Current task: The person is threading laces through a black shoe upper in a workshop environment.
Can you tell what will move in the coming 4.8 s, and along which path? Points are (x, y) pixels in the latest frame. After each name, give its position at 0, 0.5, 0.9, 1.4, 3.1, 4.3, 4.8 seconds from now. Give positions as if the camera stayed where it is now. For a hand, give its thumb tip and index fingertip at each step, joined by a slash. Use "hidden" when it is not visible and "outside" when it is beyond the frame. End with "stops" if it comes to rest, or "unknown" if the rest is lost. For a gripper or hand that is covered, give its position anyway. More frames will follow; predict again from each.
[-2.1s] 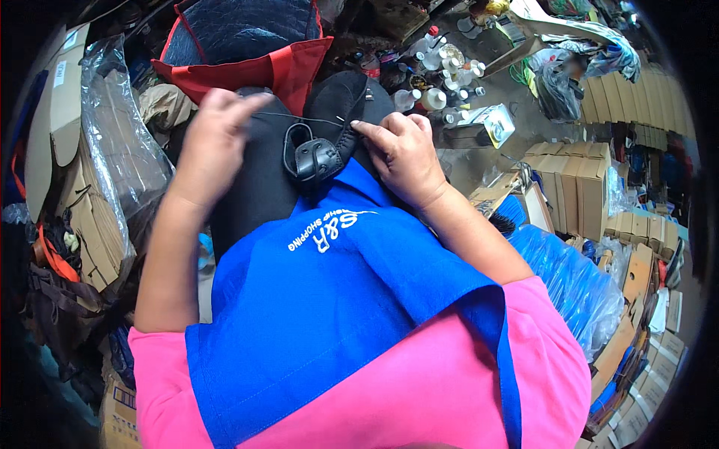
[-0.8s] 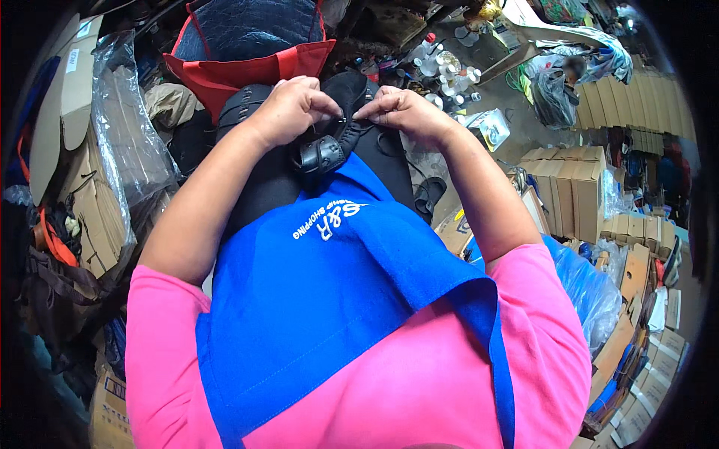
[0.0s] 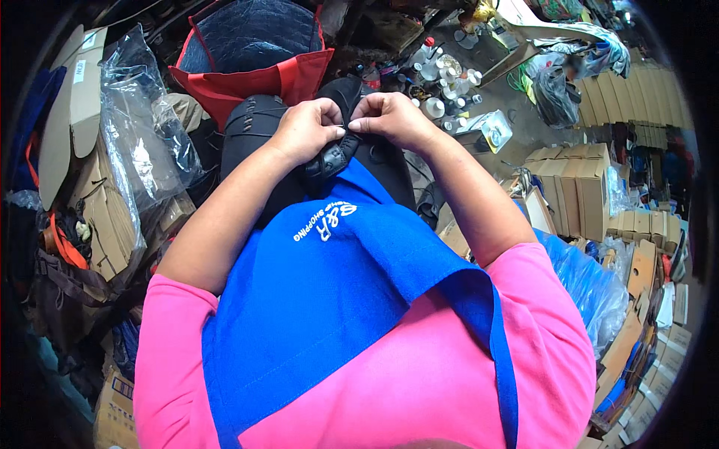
black leather shoe upper: (339, 137) (323, 147) (331, 139) (331, 144) (325, 145) (333, 145) (333, 141)
thin black lace with needles: (346, 127) (365, 121) (340, 121) (364, 123) (335, 133) (360, 120) (352, 124)
left hand: (338, 131)/(335, 125) (319, 127)/(316, 120) (312, 131)/(306, 127) (327, 127)/(325, 123) unknown
right hand: (353, 126)/(353, 121) (395, 100)/(394, 96) (363, 118)/(364, 109) (391, 135)/(403, 130) (552, 169)/(555, 163) (372, 116)/(365, 109) (365, 131)/(359, 124)

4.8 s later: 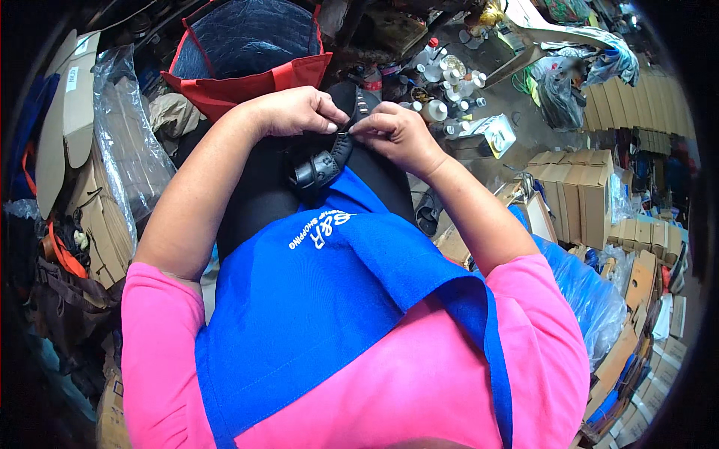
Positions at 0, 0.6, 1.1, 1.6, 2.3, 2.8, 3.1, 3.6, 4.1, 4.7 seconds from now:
thin black lace with needles: (348, 132) (342, 124) (337, 132) (344, 130) (353, 132) (358, 143) (356, 144) (363, 137) stops
left hand: (333, 134)/(344, 123) (327, 125)/(340, 108) (238, 149)/(233, 148) (235, 64)/(233, 96) (316, 186)/(314, 150) (328, 153)/(332, 125) (356, 129)/(357, 102) (347, 122)/(354, 106) (342, 125)/(361, 120) (342, 131)/(361, 118)
right hand: (362, 139)/(356, 132) (355, 136)/(356, 134) (389, 109)/(390, 108) (430, 93)/(419, 99) (344, 113)/(344, 88) (360, 115)/(380, 108) (361, 154)/(376, 151) (382, 148)/(372, 137) (377, 147)/(368, 136) (368, 143)/(360, 135)

